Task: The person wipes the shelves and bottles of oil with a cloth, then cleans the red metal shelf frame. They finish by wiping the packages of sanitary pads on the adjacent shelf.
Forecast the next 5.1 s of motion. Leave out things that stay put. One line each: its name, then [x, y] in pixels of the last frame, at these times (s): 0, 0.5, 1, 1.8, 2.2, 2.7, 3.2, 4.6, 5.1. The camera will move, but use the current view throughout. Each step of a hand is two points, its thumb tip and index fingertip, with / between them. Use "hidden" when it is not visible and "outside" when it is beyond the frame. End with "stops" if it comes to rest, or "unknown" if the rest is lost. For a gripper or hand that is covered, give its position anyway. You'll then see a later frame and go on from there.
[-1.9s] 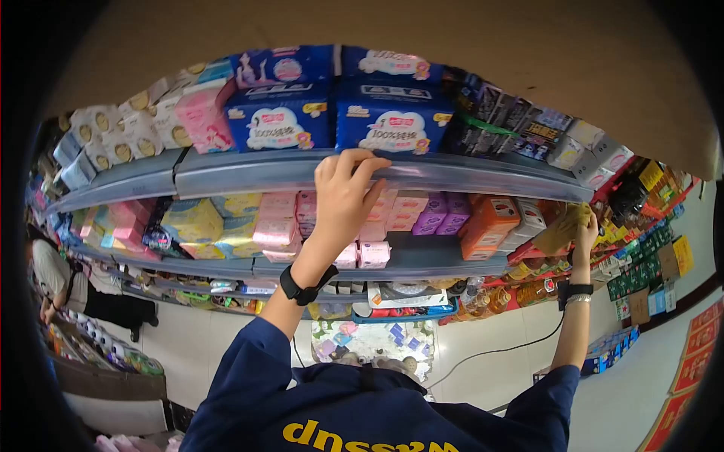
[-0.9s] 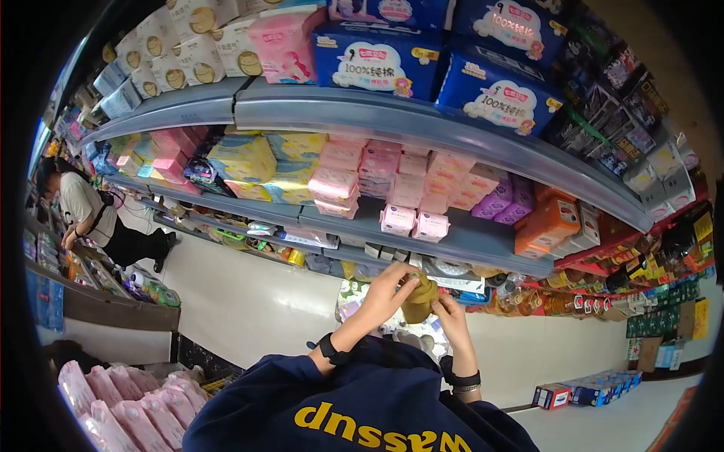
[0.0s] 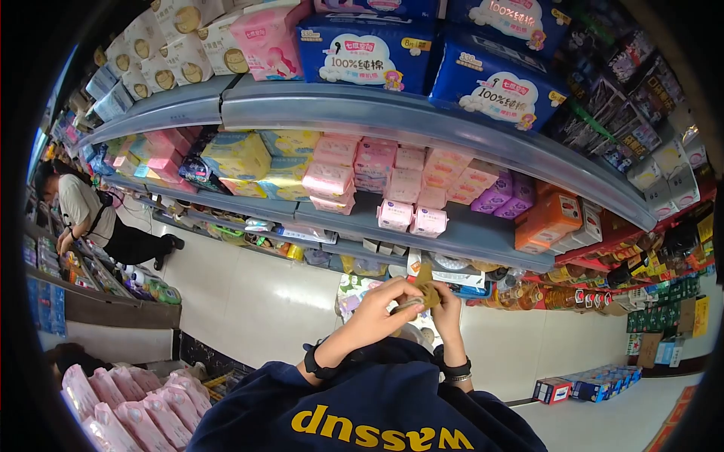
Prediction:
olive-yellow cleaning cloth: [427, 287] [424, 295] [413, 305] [503, 171] [477, 148] [298, 126] [379, 127] [325, 184] [339, 169]
left hand: [419, 308]/[417, 297] [386, 298]/[382, 289] [397, 281]/[388, 243] [471, 177]/[490, 139] [440, 156]/[465, 132] [280, 138]/[253, 108] [379, 148]/[368, 117] [288, 159]/[300, 138] [302, 132]/[308, 126]
right hand: [428, 296]/[434, 276] [466, 288]/[468, 280] [439, 296]/[434, 299] [510, 191]/[537, 161] [471, 175]/[488, 139] [302, 150]/[284, 111] [382, 168]/[377, 135] [349, 215]/[364, 188] [359, 214]/[368, 191]

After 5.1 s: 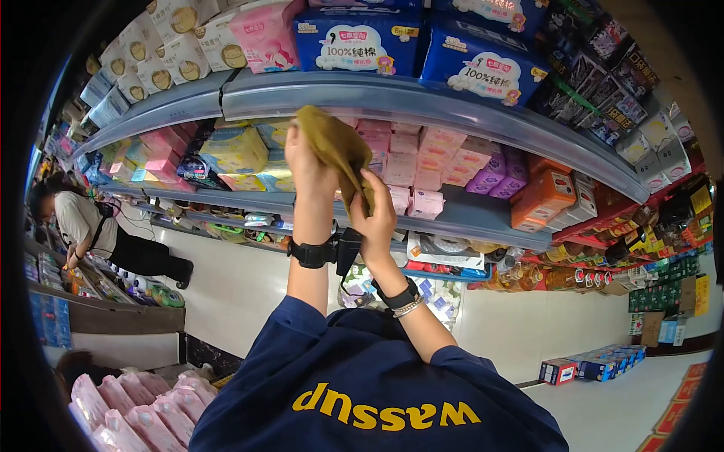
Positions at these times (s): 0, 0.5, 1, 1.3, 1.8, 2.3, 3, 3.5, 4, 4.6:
olive-yellow cleaning cloth: [338, 151] [296, 164] [367, 161] [403, 160] [479, 160] [512, 209] [600, 249] [620, 228] [626, 214] [601, 226]
left hand: [301, 119]/[307, 113] [250, 122]/[254, 115] [334, 117]/[333, 113] [380, 122]/[366, 113] [479, 141]/[464, 123] [528, 182]/[524, 158] [523, 262]/[523, 245] [553, 278]/[553, 268] [574, 263]/[575, 258] [612, 212]/[613, 198]
right hand: [359, 194]/[367, 171] [330, 207]/[334, 186] [390, 209]/[395, 191] [420, 213]/[428, 196] [443, 220]/[457, 209] [499, 238]/[516, 230] [601, 232]/[611, 226] [622, 222]/[631, 211] [629, 209]/[643, 207] [600, 225]/[611, 225]

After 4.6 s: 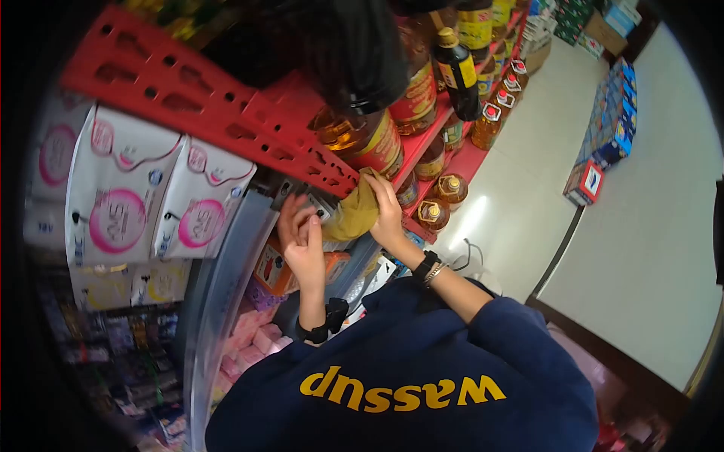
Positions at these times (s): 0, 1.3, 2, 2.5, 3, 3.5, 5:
olive-yellow cleaning cloth: [354, 210] [388, 112] [401, 162] [397, 186] [417, 149] [405, 202] [484, 82]
left hand: [316, 217]/[296, 196] [327, 222]/[319, 215] [381, 230]/[386, 229] [401, 228]/[406, 222] [399, 227]/[403, 223] [416, 204]/[419, 195] [474, 94]/[440, 89]
right hand: [355, 205]/[368, 175] [362, 118]/[367, 84] [400, 150]/[408, 142] [401, 176]/[407, 164] [422, 140]/[432, 134] [397, 212]/[397, 198] [479, 76]/[471, 78]

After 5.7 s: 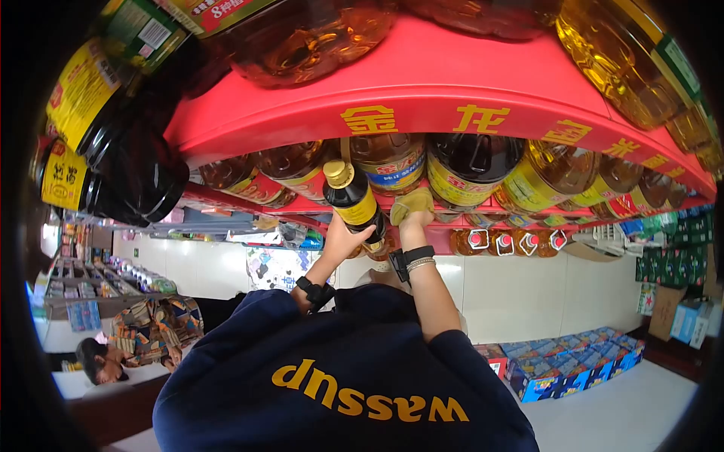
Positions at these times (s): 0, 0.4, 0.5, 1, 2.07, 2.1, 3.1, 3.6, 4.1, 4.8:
olive-yellow cleaning cloth: [412, 206] [410, 214] [411, 216] [415, 217] [419, 221] [417, 221] [378, 219] [432, 219] [491, 229] [431, 220]
left hand: [372, 226]/[352, 201] [375, 258]/[359, 245] [387, 270]/[382, 258] [410, 240]/[402, 230] [404, 225]/[397, 217] [401, 225]/[394, 218] [368, 233]/[368, 231] [420, 228]/[421, 220] [465, 235]/[470, 219] [431, 228]/[430, 195]
right hand: [420, 194]/[423, 194] [417, 206]/[418, 203] [420, 211]/[419, 207] [424, 207]/[423, 201] [429, 214]/[425, 210] [424, 213]/[420, 210] [375, 216]/[375, 218] [440, 212]/[439, 209] [501, 224]/[513, 221] [428, 232]/[430, 229]

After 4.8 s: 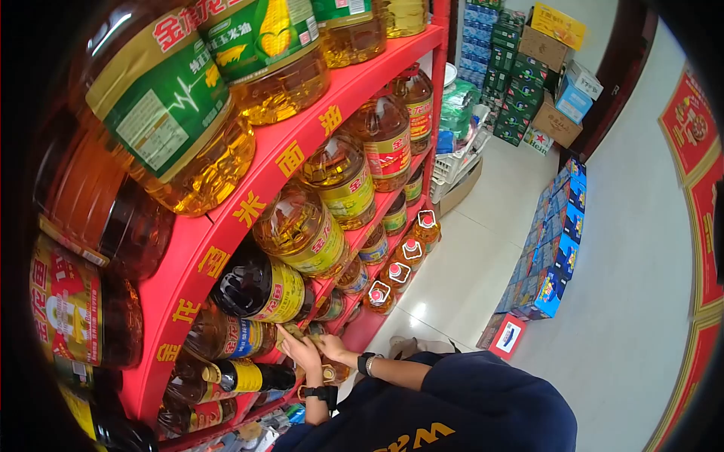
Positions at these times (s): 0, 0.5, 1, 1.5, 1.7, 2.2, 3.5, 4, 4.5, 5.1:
olive-yellow cleaning cloth: [303, 334] [370, 311] [472, 180] [498, 88] [485, 43] outside [445, 3] [452, 4] [450, 31] [454, 3]
left hand: [304, 340]/[276, 326] [362, 342]/[349, 317] [432, 232]/[434, 208] [468, 108]/[470, 90] [465, 68]/[462, 52] outside [457, 7]/[440, 2] outside [464, 33]/[452, 22] [463, 8]/outside
right hand: [316, 340]/[317, 337] [387, 300]/[383, 298] [499, 182]/[489, 173] [518, 88]/[508, 81] [507, 44]/[492, 36] outside [445, 5]/outside [450, 10]/[437, 0] [448, 47]/[436, 32] [450, 15]/outside

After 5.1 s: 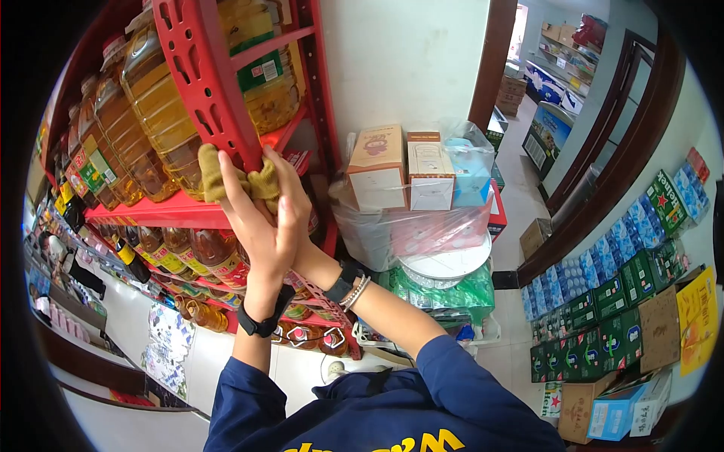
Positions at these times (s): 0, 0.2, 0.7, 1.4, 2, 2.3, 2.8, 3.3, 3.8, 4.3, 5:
olive-yellow cleaning cloth: [238, 179] [248, 201] [271, 240] [313, 282] [281, 238] [300, 272] [323, 297] [336, 304] [326, 292] [344, 291] [326, 247]
left hand: [287, 195]/[220, 158] [302, 219]/[241, 185] [303, 259]/[253, 237] [323, 291]/[292, 276] [259, 264]/[235, 241] [281, 279]/[273, 255] [320, 300]/[302, 285] [328, 312]/[311, 297] [339, 333]/[327, 306] [360, 333]/[354, 315] [345, 347]/[353, 342]
right hand: [250, 196]/[275, 147] [259, 215]/[280, 172] [283, 249]/[295, 216] [315, 291]/[328, 267] [267, 244]/[295, 204] [290, 272]/[313, 251] [321, 302]/[337, 282] [346, 303]/[349, 303] [333, 274]/[325, 268] [321, 265]/[320, 247] [321, 246]/[325, 227]

